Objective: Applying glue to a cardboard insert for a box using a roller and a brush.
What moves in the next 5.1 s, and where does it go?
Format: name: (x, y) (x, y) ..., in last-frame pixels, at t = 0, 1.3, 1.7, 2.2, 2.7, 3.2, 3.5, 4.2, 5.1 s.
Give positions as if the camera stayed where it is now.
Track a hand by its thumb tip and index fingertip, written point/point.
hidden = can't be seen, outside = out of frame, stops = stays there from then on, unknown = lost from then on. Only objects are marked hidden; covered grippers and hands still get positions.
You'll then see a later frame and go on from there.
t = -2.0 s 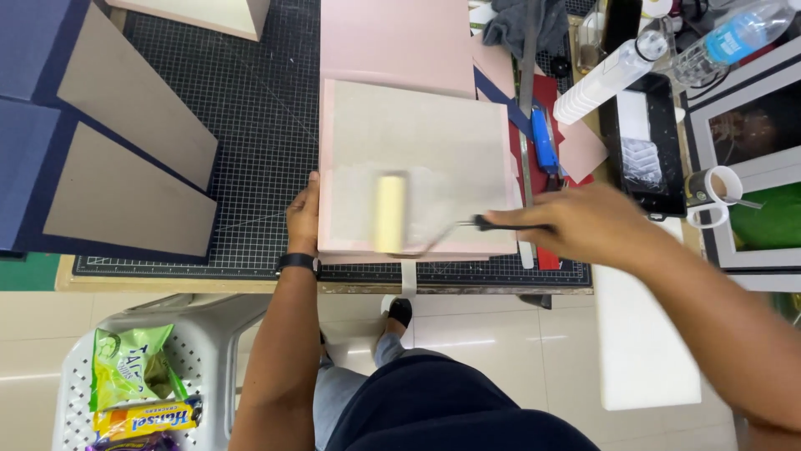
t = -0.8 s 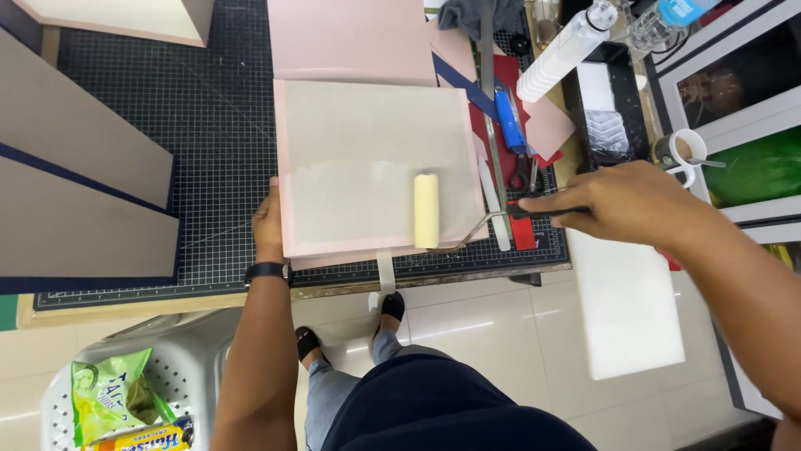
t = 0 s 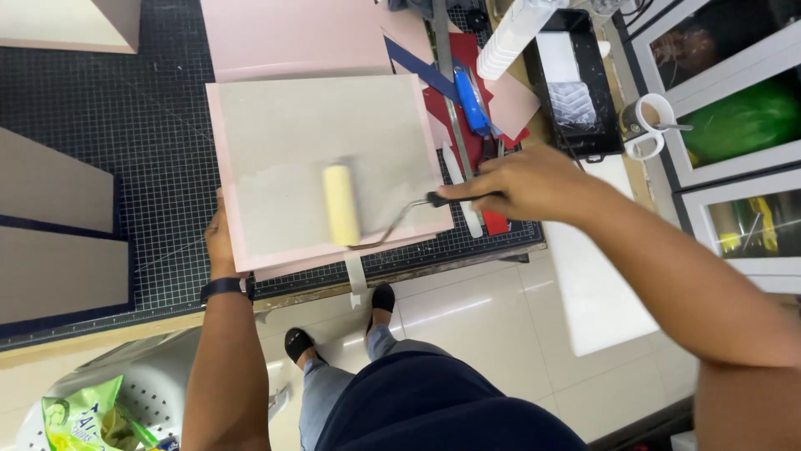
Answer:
yellow paint roller with black handle: (340, 204) (443, 187) (458, 188) (435, 225) (433, 229) (413, 162) (400, 203) (247, 212) (220, 195)
left hand: (221, 199)/(235, 206) (206, 205)/(230, 207) (214, 192)/(239, 199) (215, 185)/(241, 196) (212, 185)/(238, 199) (220, 188)/(240, 201) (217, 188)/(240, 201) (218, 183)/(239, 190) (212, 183)/(235, 190)
right hand: (484, 204)/(447, 195) (573, 206)/(546, 192) (548, 284)/(535, 254) (489, 327)/(488, 302) (490, 331)/(489, 307) (456, 263)/(456, 237) (459, 333)/(458, 300) (279, 339)/(287, 293) (250, 328)/(261, 281)

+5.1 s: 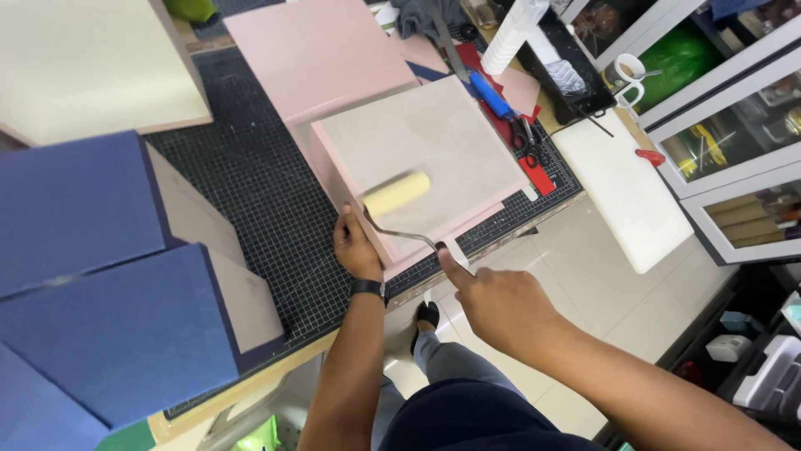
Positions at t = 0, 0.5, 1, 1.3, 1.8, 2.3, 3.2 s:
yellow paint roller with black handle: (396, 193) (391, 193) (392, 196) (372, 165) (421, 237) (406, 93) (466, 122)
right hand: (458, 286)/(443, 253) (456, 280)/(440, 249) (461, 296)/(442, 256) (427, 250)/(415, 220) (506, 333)/(486, 295) (452, 166)/(440, 139) (520, 204)/(505, 177)

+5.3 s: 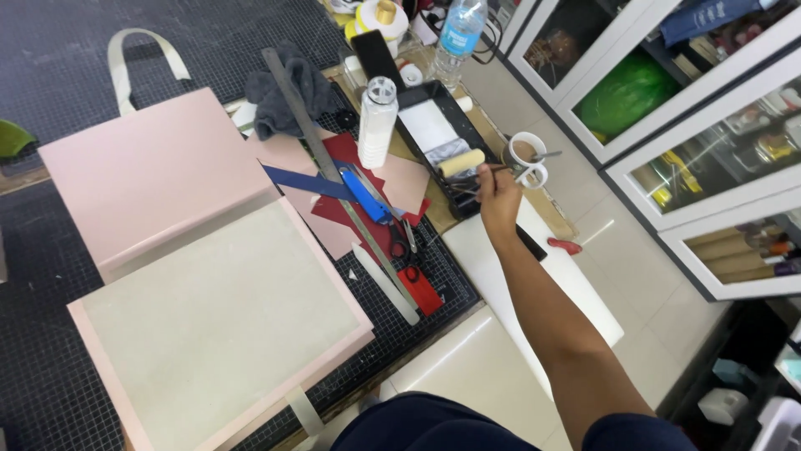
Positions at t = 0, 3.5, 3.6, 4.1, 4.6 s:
thin dark-handled paintbrush: (501, 167) (449, 86) (445, 94) (446, 102) (447, 79)
right hand: (484, 166)/(480, 172) (481, 83)/(465, 83) (477, 94)/(462, 92) (473, 103)/(457, 108) (478, 83)/(457, 89)

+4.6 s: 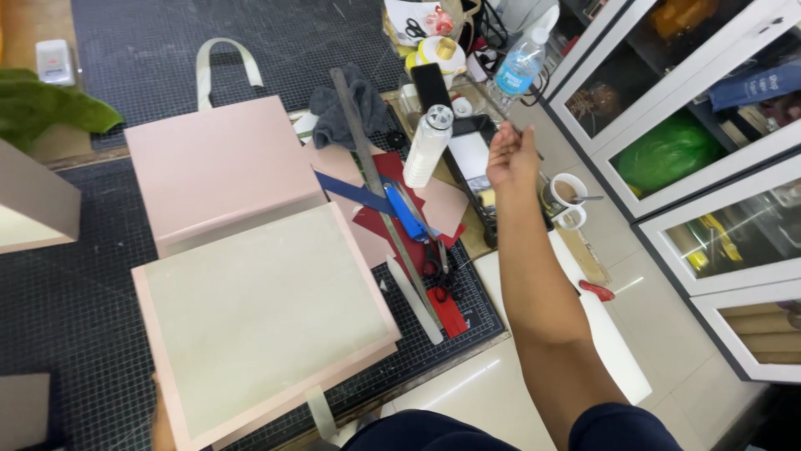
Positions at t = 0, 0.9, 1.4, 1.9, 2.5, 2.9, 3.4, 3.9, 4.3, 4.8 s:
thin dark-handled paintbrush: (503, 118) (132, 277) (133, 291) (134, 301) (174, 386) outside outside outside (260, 433) (295, 413)
right hand: (531, 124)/(510, 127) (120, 271)/(138, 278) (105, 295)/(128, 296) (115, 305)/(137, 305) (147, 394)/(166, 390) outside outside outside (247, 442)/(244, 445) (286, 415)/(283, 424)

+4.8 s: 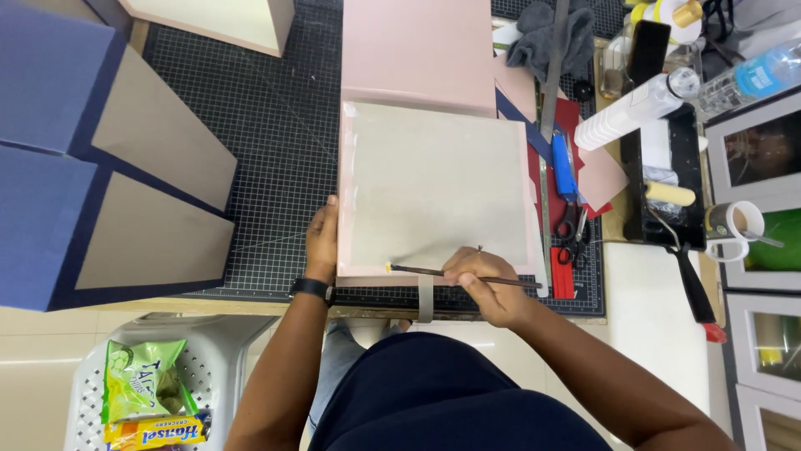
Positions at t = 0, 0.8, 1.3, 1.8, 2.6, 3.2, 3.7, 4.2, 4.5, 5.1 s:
thin dark-handled paintbrush: (463, 276) (764, 78) (746, 68) (777, 85) (721, 118) (725, 115) (566, 188) (460, 270) (443, 271) (454, 278)
right hand: (458, 273)/(444, 280) (777, 75)/(758, 74) (727, 66)/(701, 81) outside/(773, 80) (746, 118)/(725, 114) (758, 117)/(736, 117) (601, 174)/(582, 179) (463, 266)/(446, 269) (445, 266)/(429, 266) (453, 273)/(437, 276)

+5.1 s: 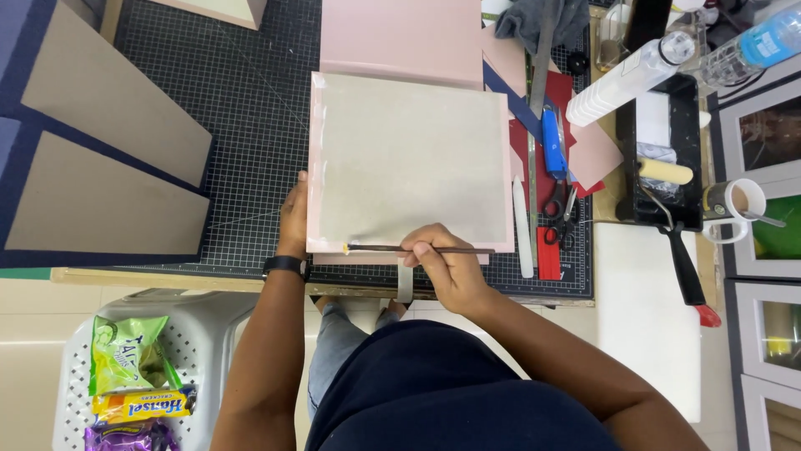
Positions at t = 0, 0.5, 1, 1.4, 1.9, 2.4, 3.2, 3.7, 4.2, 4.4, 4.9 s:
thin dark-handled paintbrush: (419, 249) (467, 255) (515, 250) (552, 253) (638, 230) (737, 36) (781, 50) (753, 70) (757, 65) (748, 60) (763, 76)
right hand: (417, 243)/(402, 247) (467, 246)/(450, 251) (521, 244)/(502, 248) (559, 246)/(538, 250) (651, 226)/(634, 227) (762, 19)/(736, 36) outside/(777, 46) (791, 58)/(757, 71) (797, 61)/(765, 71) (784, 77)/(758, 77) (789, 92)/(777, 76)

